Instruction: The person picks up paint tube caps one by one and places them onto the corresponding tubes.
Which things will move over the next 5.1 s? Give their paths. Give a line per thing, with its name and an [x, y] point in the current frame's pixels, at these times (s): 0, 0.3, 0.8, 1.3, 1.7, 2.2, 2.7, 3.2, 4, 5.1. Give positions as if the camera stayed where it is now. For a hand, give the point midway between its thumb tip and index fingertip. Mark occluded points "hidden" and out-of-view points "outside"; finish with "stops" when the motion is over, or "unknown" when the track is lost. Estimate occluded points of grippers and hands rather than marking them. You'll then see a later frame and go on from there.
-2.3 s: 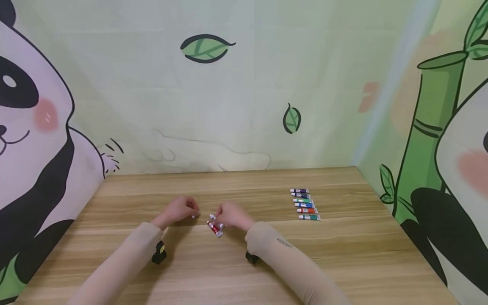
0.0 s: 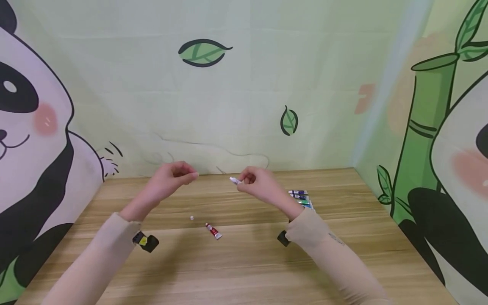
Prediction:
small white cap: [197, 174] [203, 174] [213, 179] [220, 184] [221, 187] [221, 188] [222, 186] [221, 180] [223, 186] [225, 182]
left hand: [199, 173] [204, 172] [214, 176] [219, 182] [219, 184] [219, 185] [221, 186] [221, 181] [222, 184] [225, 184]
right hand: [236, 182] [234, 184] [230, 186] [228, 189] [230, 190] [229, 190] [230, 186] [231, 183] [230, 188] [234, 183]

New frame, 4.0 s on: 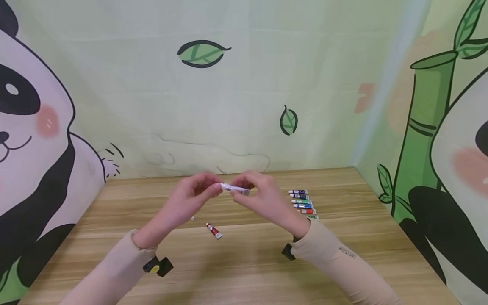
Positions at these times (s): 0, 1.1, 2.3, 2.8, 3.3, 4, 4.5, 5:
white paint tube: [237, 189] [238, 184] [239, 189] [234, 188] [229, 186] stops
small white cap: [223, 186] [224, 182] [223, 188] [218, 186] [213, 184] stops

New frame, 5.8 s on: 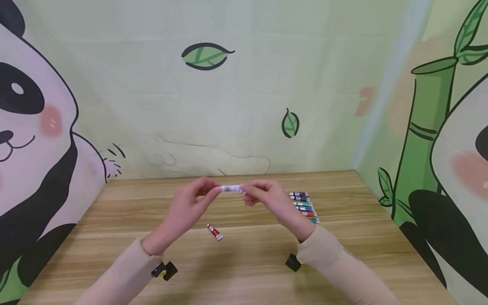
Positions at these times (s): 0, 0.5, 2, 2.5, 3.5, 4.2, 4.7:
white paint tube: [233, 189] [260, 190] [313, 218] [312, 225] stops
small white cap: [220, 188] [250, 191] [302, 219] [302, 225] stops
left hand: [221, 187] [246, 189] [297, 214] [295, 222] [296, 222] [295, 222] [289, 219]
right hand: [239, 186] [264, 186] [313, 210] [314, 219] stops

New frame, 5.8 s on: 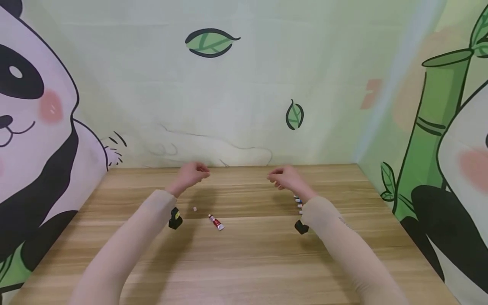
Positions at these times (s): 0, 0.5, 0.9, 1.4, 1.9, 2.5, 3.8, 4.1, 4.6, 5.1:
red paint tube: [217, 223] [217, 223] [217, 223] [217, 223] [217, 223] [217, 223] [219, 213] [224, 195] [235, 183] [245, 177]
small white cap: [194, 209] [194, 209] [194, 209] [194, 209] [196, 209] [196, 209] hidden [188, 188] [188, 177] [194, 169]
left hand: [209, 172] [196, 177] [195, 188] [198, 200] [199, 205] [199, 205] [196, 197] [190, 184] [192, 175] [198, 167]
right hand: [263, 175] [243, 182] [234, 193] [232, 197] [228, 200] [216, 212] [215, 207] [219, 189] [228, 179] [239, 174]

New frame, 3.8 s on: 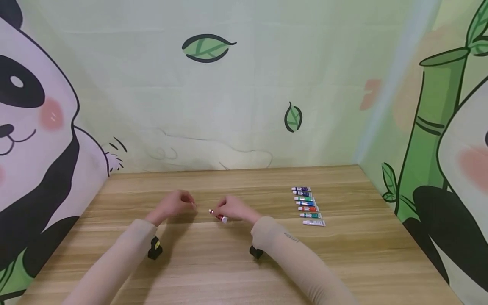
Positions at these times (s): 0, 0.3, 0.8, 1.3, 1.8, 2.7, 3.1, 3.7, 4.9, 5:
red paint tube: [219, 216] [224, 198] [234, 186] [243, 180] [240, 185] [235, 189] [234, 190] [246, 193] [241, 192] [241, 192]
small white cap: hidden [187, 191] [188, 181] [193, 172] [209, 179] [222, 187] [226, 188] [230, 187] [232, 191] [232, 191]
left hand: [195, 201] [190, 188] [191, 179] [196, 170] [210, 179] [223, 185] [226, 186] [231, 185] stops
right hand: [215, 210] [219, 193] [227, 182] [237, 177] [237, 184] [232, 188] [232, 189] [236, 187] stops

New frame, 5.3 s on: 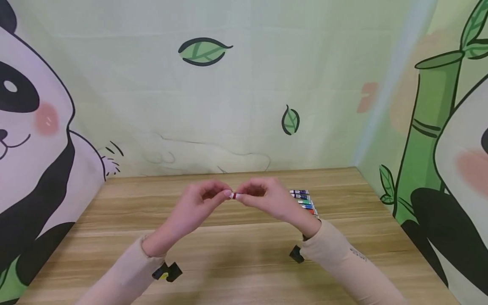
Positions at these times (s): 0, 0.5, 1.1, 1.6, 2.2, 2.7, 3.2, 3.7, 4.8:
red paint tube: [237, 197] [243, 197] [249, 195] [244, 198] [242, 192] [237, 190] [238, 192] [239, 194] [242, 193]
small white cap: [231, 195] [235, 196] [234, 195] [231, 198] [224, 191] [219, 190] [221, 190] [223, 195] [226, 194]
left hand: [231, 191] [233, 193] [233, 193] [232, 194] [226, 190] [221, 188] [223, 189] [224, 191] [226, 192]

